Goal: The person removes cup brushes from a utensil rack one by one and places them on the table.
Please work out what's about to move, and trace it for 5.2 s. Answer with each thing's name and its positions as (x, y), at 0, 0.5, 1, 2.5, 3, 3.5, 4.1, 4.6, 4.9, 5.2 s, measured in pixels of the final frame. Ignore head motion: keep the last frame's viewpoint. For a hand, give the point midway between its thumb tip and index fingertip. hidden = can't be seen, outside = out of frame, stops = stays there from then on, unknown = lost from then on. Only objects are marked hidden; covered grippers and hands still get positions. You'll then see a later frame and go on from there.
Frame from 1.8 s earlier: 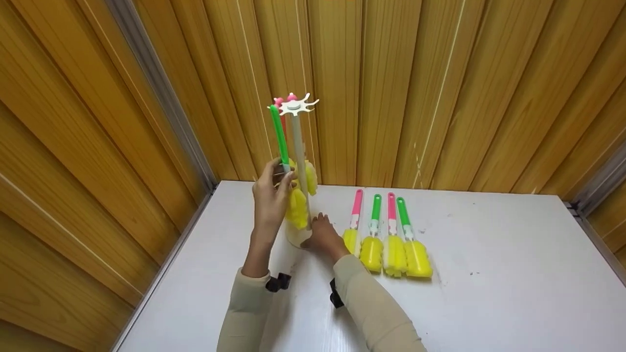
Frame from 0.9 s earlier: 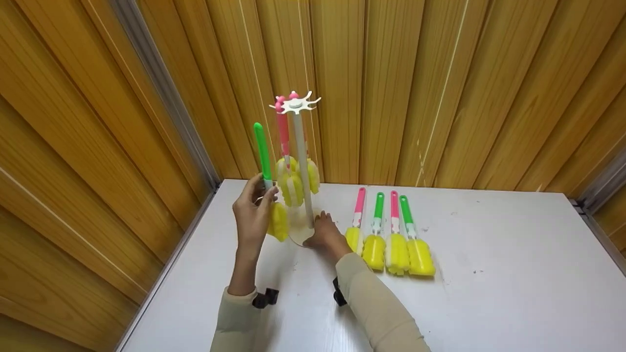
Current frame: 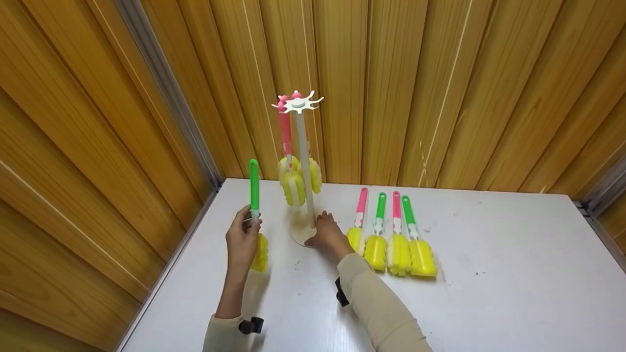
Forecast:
green-handled yellow sponge cup brush: (255, 217) (264, 224) (273, 227) (285, 228) stops
left hand: (261, 215) (265, 223) (276, 224) (291, 223) (293, 224) (294, 224) (288, 216) (260, 192) (262, 182) (270, 171)

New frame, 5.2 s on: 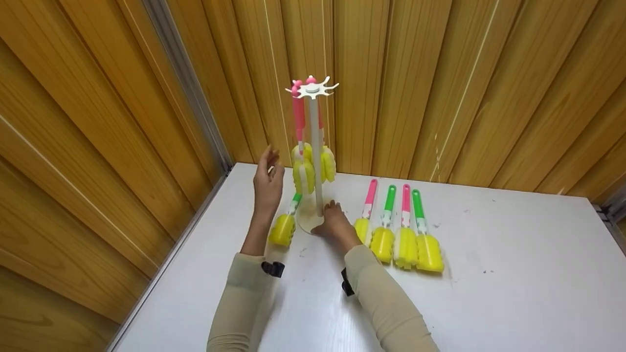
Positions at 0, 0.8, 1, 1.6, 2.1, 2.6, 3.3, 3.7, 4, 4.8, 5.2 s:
pink-handled yellow sponge cup brush: (300, 146) (299, 145) (300, 145) (298, 149) (300, 148) (300, 148) (298, 148) (297, 148) (294, 147) (277, 143) (274, 145)
left hand: (281, 157) (305, 150) (307, 150) (308, 155) (309, 153) (308, 152) (306, 152) (305, 150) (302, 149) (285, 146) (282, 148)

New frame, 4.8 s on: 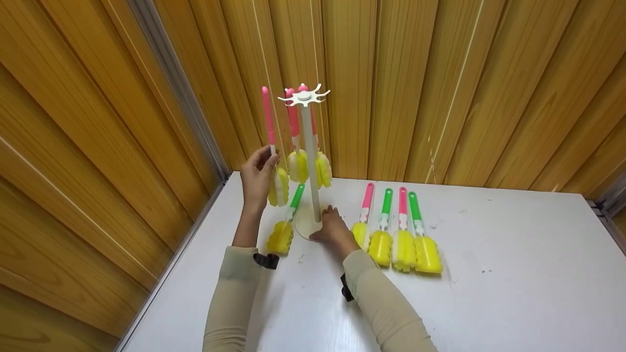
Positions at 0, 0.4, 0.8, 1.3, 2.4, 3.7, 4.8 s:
pink-handled yellow sponge cup brush: (273, 151) (270, 152) (266, 155) (266, 173) (262, 191) (255, 209) (274, 204)
left hand: (280, 154) (277, 155) (275, 158) (273, 174) (265, 192) (258, 208) (277, 201)

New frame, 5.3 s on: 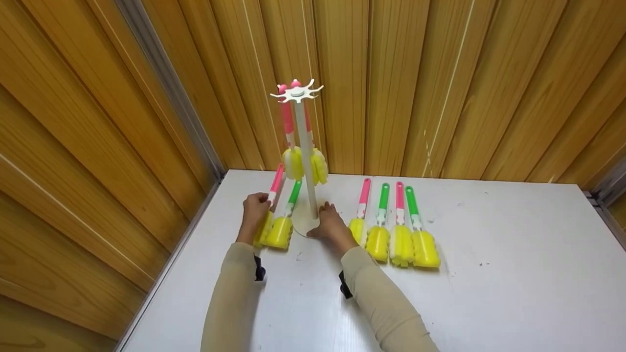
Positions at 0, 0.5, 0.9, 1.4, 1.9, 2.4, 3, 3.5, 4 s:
left hand: (275, 202) (278, 205) (279, 205) (282, 206) (281, 203) (277, 166) (290, 144) (302, 142) (302, 148)

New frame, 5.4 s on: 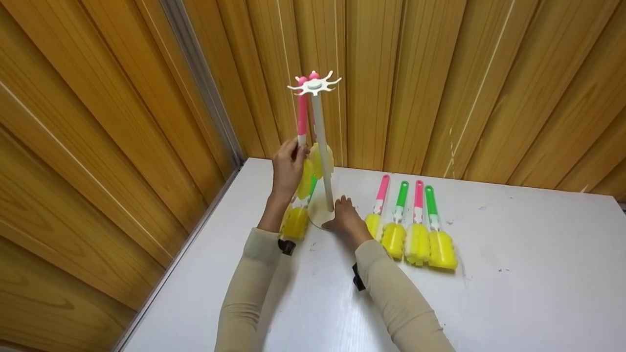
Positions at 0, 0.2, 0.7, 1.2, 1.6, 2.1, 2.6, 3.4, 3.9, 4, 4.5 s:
pink-handled yellow sponge cup brush: (301, 140) (301, 140) (297, 142) (296, 141) (294, 138) (291, 135) (286, 135) (278, 147) (268, 160) (266, 162) (260, 173)
left hand: (312, 147) (311, 147) (307, 147) (307, 147) (305, 144) (301, 141) (295, 140) (283, 149) (275, 162) (273, 163) (269, 171)

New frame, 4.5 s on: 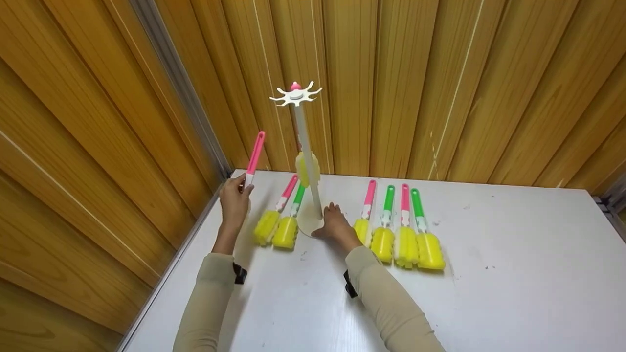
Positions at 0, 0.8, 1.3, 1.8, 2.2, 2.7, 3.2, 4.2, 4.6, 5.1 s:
pink-handled yellow sponge cup brush: (246, 185) (254, 196) (262, 202) stops
left hand: (255, 182) (263, 195) (271, 200) (274, 208) (275, 206) (275, 208) (277, 208) (290, 170) (299, 143) (315, 140)

